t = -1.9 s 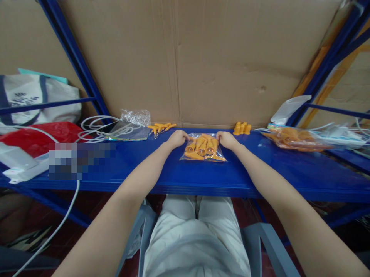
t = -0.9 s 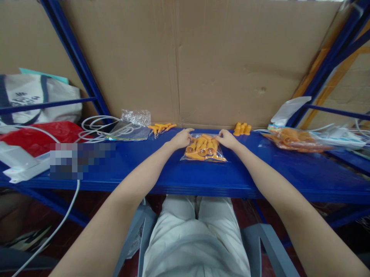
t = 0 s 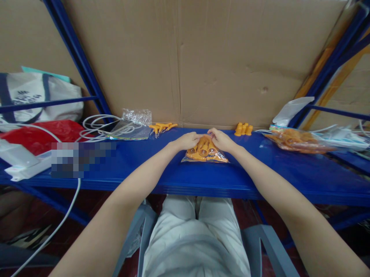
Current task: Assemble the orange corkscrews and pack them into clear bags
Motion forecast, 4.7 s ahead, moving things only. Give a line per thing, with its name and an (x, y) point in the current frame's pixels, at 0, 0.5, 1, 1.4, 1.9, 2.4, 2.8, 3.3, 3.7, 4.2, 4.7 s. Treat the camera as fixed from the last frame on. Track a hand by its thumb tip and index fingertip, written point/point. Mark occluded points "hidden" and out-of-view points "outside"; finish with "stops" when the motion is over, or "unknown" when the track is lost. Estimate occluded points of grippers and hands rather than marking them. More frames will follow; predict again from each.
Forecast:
clear bag of orange corkscrews: (205, 150) (205, 150) (205, 150) (205, 150) (204, 150) (204, 150) (204, 151) (204, 151) (204, 150) (200, 148) (191, 149)
left hand: (198, 139)/(204, 137) (198, 139)/(203, 141) (198, 140)/(205, 140) (198, 140)/(205, 140) (197, 140)/(203, 140) (199, 140)/(206, 140) (198, 138)/(202, 139) (198, 138)/(200, 138) (198, 137)/(199, 138) (197, 135)/(197, 138) (194, 131)/(190, 137)
right hand: (213, 137)/(204, 133) (212, 139)/(204, 142) (213, 139)/(202, 140) (212, 139)/(203, 141) (211, 139)/(201, 140) (212, 139)/(203, 142) (210, 136)/(208, 139) (211, 135)/(213, 140) (213, 135)/(214, 141) (212, 136)/(214, 144) (203, 137)/(207, 144)

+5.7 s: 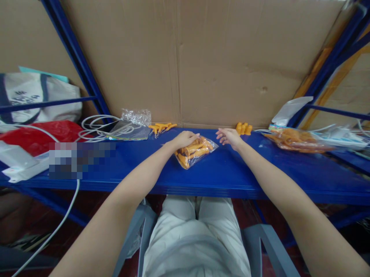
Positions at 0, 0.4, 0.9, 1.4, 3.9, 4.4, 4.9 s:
clear bag of orange corkscrews: (194, 151) (195, 152) (196, 151) (197, 153) hidden hidden (303, 136)
right hand: (216, 128)/(216, 134) (205, 137)/(207, 143) (205, 136)/(206, 142) (203, 141)/(205, 142) unknown

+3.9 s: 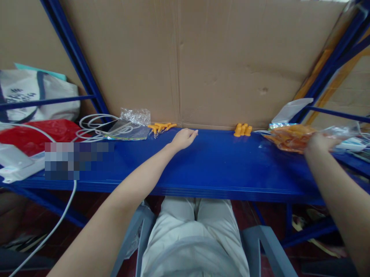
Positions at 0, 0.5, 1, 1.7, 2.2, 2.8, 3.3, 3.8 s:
orange corkscrew with metal spiral: (155, 129) (155, 129) (155, 129) (156, 131) (157, 132) (160, 133) (162, 135) (191, 139)
left hand: (197, 131)/(198, 138) (198, 132)/(198, 139) (198, 135)/(196, 141) (167, 133)/(159, 127) (169, 136)/(164, 130) (169, 134)/(169, 134) (176, 134)/(177, 136) (191, 139)/(195, 139)

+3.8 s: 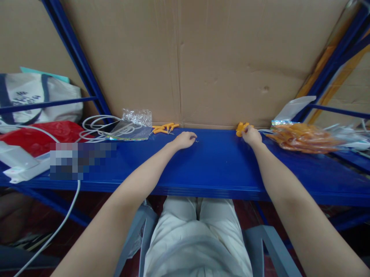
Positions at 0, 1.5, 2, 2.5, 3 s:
orange corkscrew sleeve: (240, 132) (221, 136) (215, 136) stops
right hand: (242, 132)/(243, 130) (223, 139)/(220, 135) (217, 140)/(214, 136) stops

